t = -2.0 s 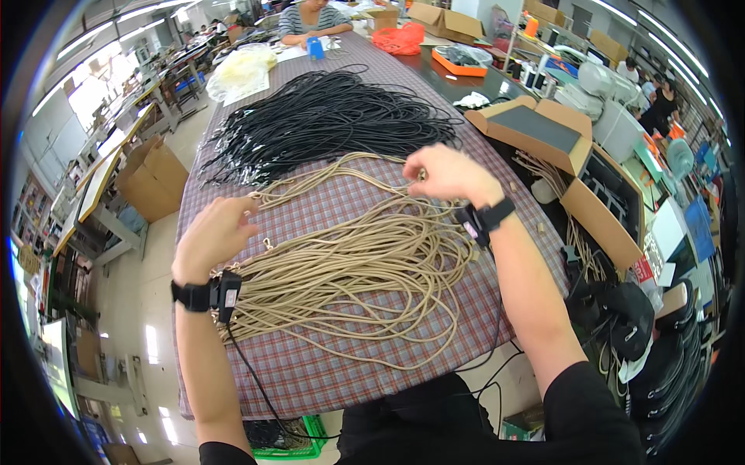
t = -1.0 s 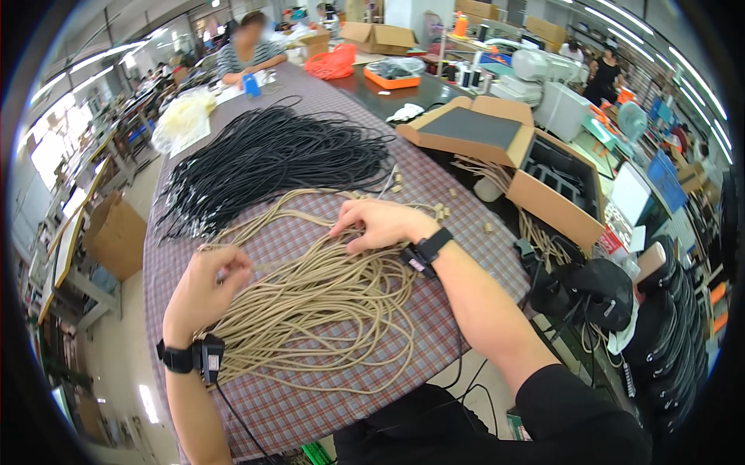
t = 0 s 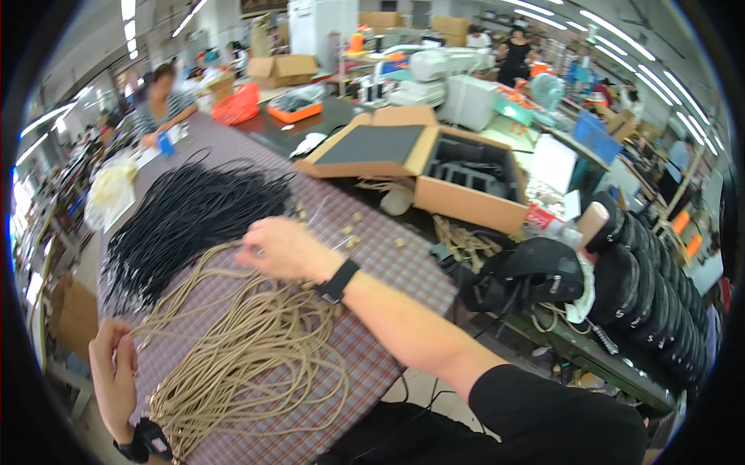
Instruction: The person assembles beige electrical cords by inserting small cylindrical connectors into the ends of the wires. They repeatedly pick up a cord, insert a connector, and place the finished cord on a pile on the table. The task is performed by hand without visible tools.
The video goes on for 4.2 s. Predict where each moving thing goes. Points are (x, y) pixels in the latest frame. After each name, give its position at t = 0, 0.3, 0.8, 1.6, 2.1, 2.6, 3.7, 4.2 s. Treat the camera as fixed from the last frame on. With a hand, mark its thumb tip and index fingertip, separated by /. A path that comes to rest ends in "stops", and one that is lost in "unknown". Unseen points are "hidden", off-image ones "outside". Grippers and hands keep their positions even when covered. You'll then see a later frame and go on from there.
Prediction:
beige cord with metal clasps: (200, 273) (202, 308) (227, 282) (304, 320) (307, 324) (308, 326) (244, 362) (239, 374)
left hand: (124, 338)/(128, 333) (108, 315)/(116, 316) (156, 377)/(162, 380) (220, 381)/(216, 368) (218, 393)/(213, 384) (215, 396)/(214, 395) (218, 396)/(221, 394) (221, 395)/(226, 400)
right hand: (243, 264)/(255, 255) (217, 324)/(212, 303) (241, 280)/(273, 263) (224, 385)/(226, 371) (219, 402)/(217, 388) (225, 392)/(227, 386) (232, 381)/(228, 371) (229, 389)/(221, 378)

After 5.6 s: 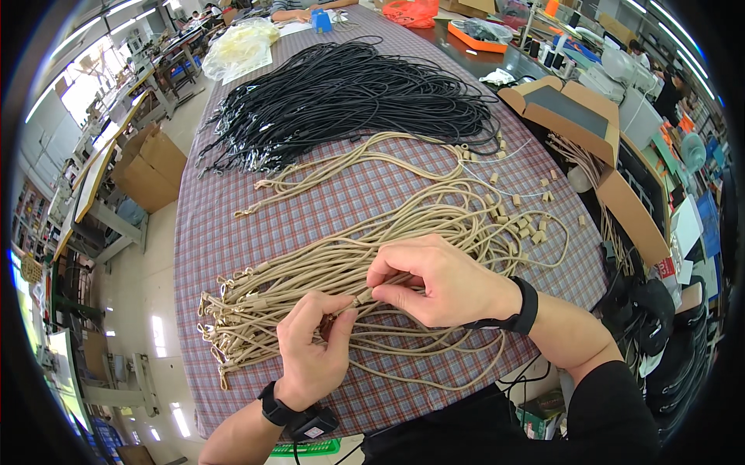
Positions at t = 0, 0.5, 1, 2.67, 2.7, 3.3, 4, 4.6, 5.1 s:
beige cord with metal clasps: (398, 279) (399, 285) (402, 292) (352, 261) (353, 260) hidden hidden hidden hidden
beige cord with metal clasps: (356, 151) (356, 151) (356, 151) (356, 151) (356, 151) (356, 151) (349, 136) (334, 134) (350, 118)
thin white threading strip: (505, 193) (505, 193) (505, 193) (505, 193) (505, 193) (475, 178) (464, 176) (462, 112) (438, 155)
left hand: (349, 311)/(346, 303) (353, 313)/(351, 305) (345, 309)/(341, 297) (217, 256)/(205, 249) (223, 256)/(208, 244) (243, 218)/(235, 190) (208, 138)/(217, 139) (203, 104)/(216, 110) (244, 101)/(252, 107)
right hand: (381, 298)/(377, 287) (376, 303)/(374, 294) (372, 310)/(373, 300) (382, 287)/(387, 266) (382, 286)/(388, 264) (478, 168)/(487, 164) (459, 181)/(461, 173) (518, 115)/(513, 106) (519, 123)/(506, 119)

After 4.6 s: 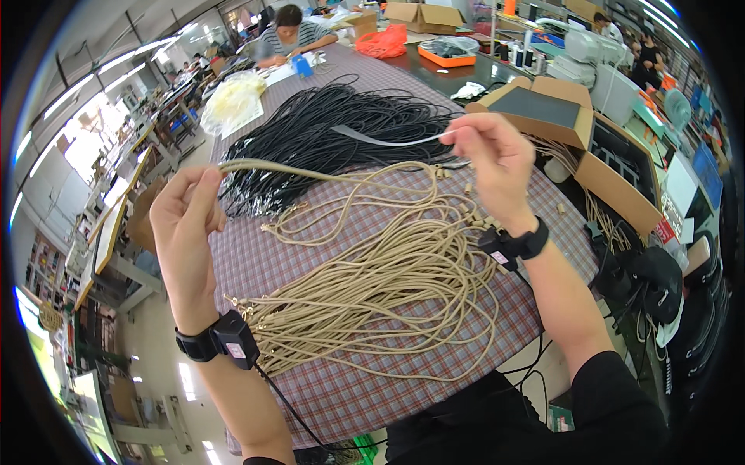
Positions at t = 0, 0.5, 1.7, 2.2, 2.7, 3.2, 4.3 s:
beige cord with metal clasps: (320, 176) (326, 162) (334, 156) (294, 149) (295, 153) (301, 155) (306, 183)
thin white threading strip: (402, 143) (392, 181) (452, 159) (433, 143) (448, 150) (454, 149) (472, 145)
left hand: (212, 170)/(222, 173) (240, 170)/(246, 171) (192, 195)/(192, 197) (133, 203)/(135, 199) (127, 206)/(129, 203) (138, 208)/(141, 207) (163, 227)/(164, 235)
right hand: (457, 131)/(452, 124) (458, 138)/(448, 137) (463, 152)/(464, 150) (441, 152)/(420, 139) (449, 140)/(432, 137) (448, 173)/(434, 137) (440, 160)/(439, 153)

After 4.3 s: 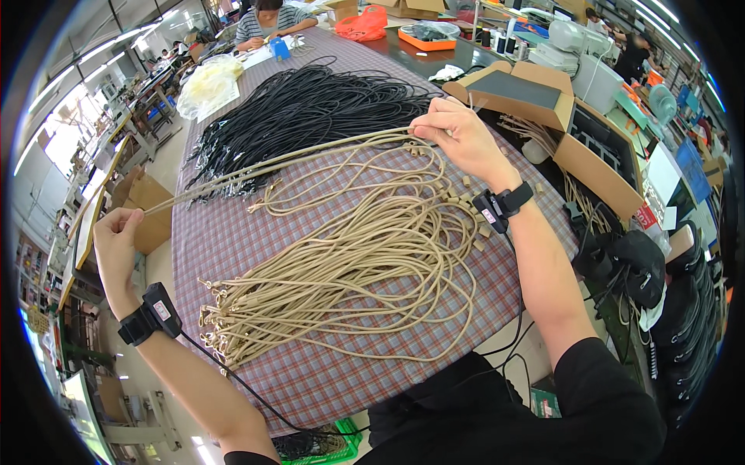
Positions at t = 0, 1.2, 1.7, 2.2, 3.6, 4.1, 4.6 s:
beige cord with metal clasps: (279, 162) (353, 162) (345, 179) (327, 198) (408, 269) (381, 253) (353, 282)
thin white threading strip: (448, 120) (499, 89) (486, 120) (455, 121) (379, 182) (358, 190) (345, 180)
left hand: (137, 210)/(138, 219) (210, 238)/(202, 230) (213, 239)/(206, 235) (208, 256)/(200, 245) (381, 204)/(369, 158) (327, 197)/(326, 205) (314, 192)/(311, 199)
right hand: (415, 136)/(414, 129) (472, 97)/(473, 95) (495, 108)/(490, 106) (469, 108)/(464, 105) (370, 228)/(362, 219) (445, 127)/(442, 123) (428, 159)/(416, 156)

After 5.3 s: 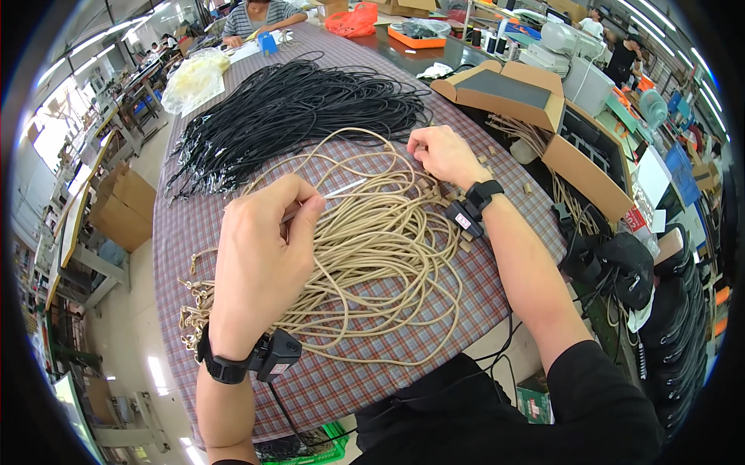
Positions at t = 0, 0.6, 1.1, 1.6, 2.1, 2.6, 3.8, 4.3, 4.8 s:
beige cord with metal clasps: (338, 288) (340, 291) (342, 294) (360, 294) (346, 284) (350, 296) (265, 152) (225, 172) (236, 165)
thin white threading strip: (340, 191) (338, 196) (338, 195) (345, 197) (335, 152) hidden (391, 147) (384, 150) (406, 137)
small beige cylindrical connector: (419, 149) (367, 182) (363, 188) (333, 204) (324, 202) (315, 201) hidden hidden (394, 137)
left hand: (313, 201)/(307, 209) (315, 203)/(314, 202) (316, 201)/(315, 201) (328, 205)/(336, 187) (279, 181)/(283, 188) (332, 202)/(320, 172) (171, 167)/(174, 173) (82, 212)/(85, 216) (82, 219)/(85, 214)
right hand: (419, 155)/(411, 149) (366, 192)/(344, 180) (362, 197)/(338, 187) (341, 204)/(337, 201) (393, 129)/(388, 132) (338, 215)/(326, 200) (385, 147)/(388, 150) (391, 152)/(395, 154) (401, 129)/(401, 133)

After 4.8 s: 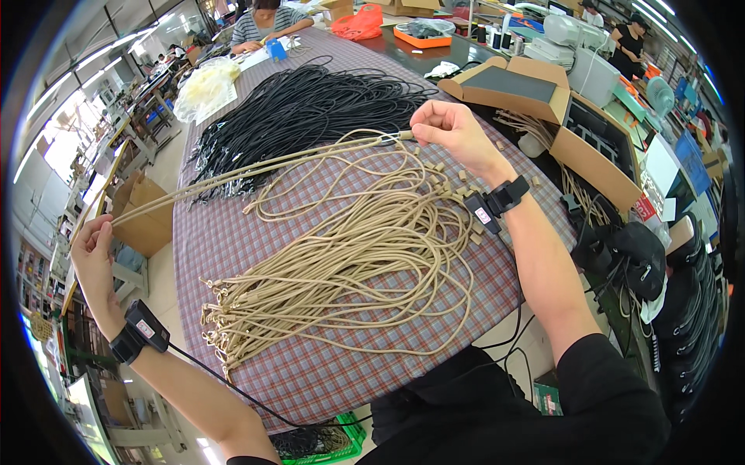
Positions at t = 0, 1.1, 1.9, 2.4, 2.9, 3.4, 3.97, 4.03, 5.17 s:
beige cord with metal clasps: (256, 167) (261, 172) (264, 168) (278, 211) (320, 204) (321, 215) (328, 211) (327, 212) (344, 198)
small beige cylindrical connector: (405, 136) (393, 132) (391, 139) (384, 143) (342, 197) (345, 200) (348, 201) (347, 201) hidden
left hand: (105, 222)/(108, 217) (118, 203)/(119, 205) (127, 202)/(127, 204) (160, 242)/(158, 230) (348, 221)/(342, 178) (343, 212)/(338, 187) (341, 209)/(344, 190) (340, 209)/(343, 190) (349, 216)/(346, 213)
right hand: (411, 128)/(412, 132) (398, 138)/(391, 137) (398, 139)/(396, 141) (392, 144)/(388, 143) (361, 200)/(355, 194) (357, 200)/(352, 197) (357, 204)/(358, 201) (356, 204)/(356, 200) (356, 209)/(370, 211)

